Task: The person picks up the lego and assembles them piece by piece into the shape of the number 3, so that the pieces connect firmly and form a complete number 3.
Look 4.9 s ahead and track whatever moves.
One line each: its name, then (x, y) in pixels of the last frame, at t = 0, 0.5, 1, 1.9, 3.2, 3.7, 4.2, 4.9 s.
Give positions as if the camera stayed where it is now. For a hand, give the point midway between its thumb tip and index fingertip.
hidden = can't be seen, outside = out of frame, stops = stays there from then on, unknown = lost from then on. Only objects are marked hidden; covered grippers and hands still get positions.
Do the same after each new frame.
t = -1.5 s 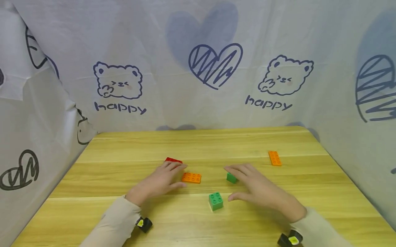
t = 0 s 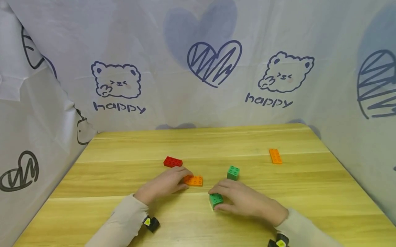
flat orange lego plate: (193, 180) (196, 185) (197, 187) (202, 191) stops
green square lego brick: (216, 200) (216, 201) (215, 195) (211, 181) (208, 187) stops
left hand: (190, 178) (193, 181) (194, 184) (198, 188) stops
right hand: (210, 197) (210, 196) (209, 189) (206, 177) (202, 182) stops

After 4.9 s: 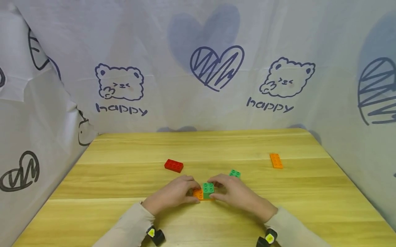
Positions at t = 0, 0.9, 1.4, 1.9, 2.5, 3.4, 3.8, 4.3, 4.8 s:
red rectangular lego brick: (174, 166) (174, 166) (174, 166) (173, 165) (173, 165) (174, 165) (179, 164) (186, 166) (193, 173)
left hand: (199, 192) (191, 173) (183, 163) (177, 159) (176, 160) (177, 163) (182, 163) (188, 165) (196, 170)

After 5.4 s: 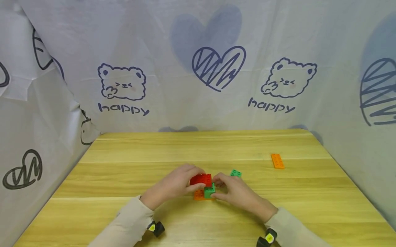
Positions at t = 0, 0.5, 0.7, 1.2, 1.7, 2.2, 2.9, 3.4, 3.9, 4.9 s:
right hand: (209, 186) (209, 186) (209, 186) (208, 186) (208, 186) (208, 186) (208, 186) (209, 186) (212, 181) (228, 172)

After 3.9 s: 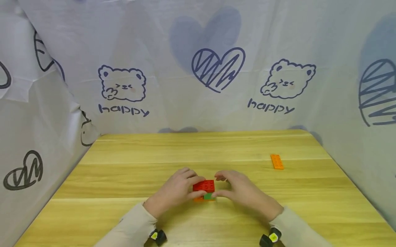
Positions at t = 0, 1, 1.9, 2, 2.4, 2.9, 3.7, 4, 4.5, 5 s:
green square lego brick: (236, 176) (235, 177) (230, 174) (229, 173) (224, 174) (218, 175) (211, 179) stops
right hand: (211, 182) (228, 173) (224, 169) (222, 170) (217, 170) (213, 173) (206, 176) stops

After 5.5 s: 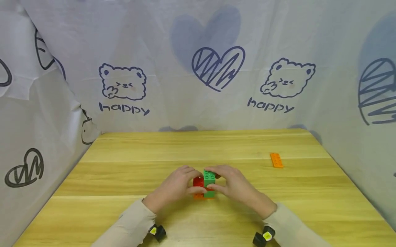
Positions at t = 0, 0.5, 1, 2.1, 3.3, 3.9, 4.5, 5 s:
flat orange lego plate: (277, 161) (277, 161) (277, 161) (277, 161) (274, 159) (274, 158) (272, 156) (265, 150)
right hand: (204, 175) (206, 173) (207, 173) (233, 156) (266, 155) (270, 157) (271, 157) (264, 149)

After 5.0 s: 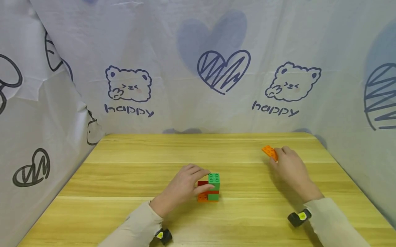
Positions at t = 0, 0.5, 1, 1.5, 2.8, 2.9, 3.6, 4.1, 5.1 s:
flat orange lego plate: (270, 153) (262, 148) (253, 148) (238, 155) (212, 175) (211, 175) stops
right hand: (268, 152) (260, 149) (251, 149) (237, 155) (214, 174) (213, 174) (209, 174) stops

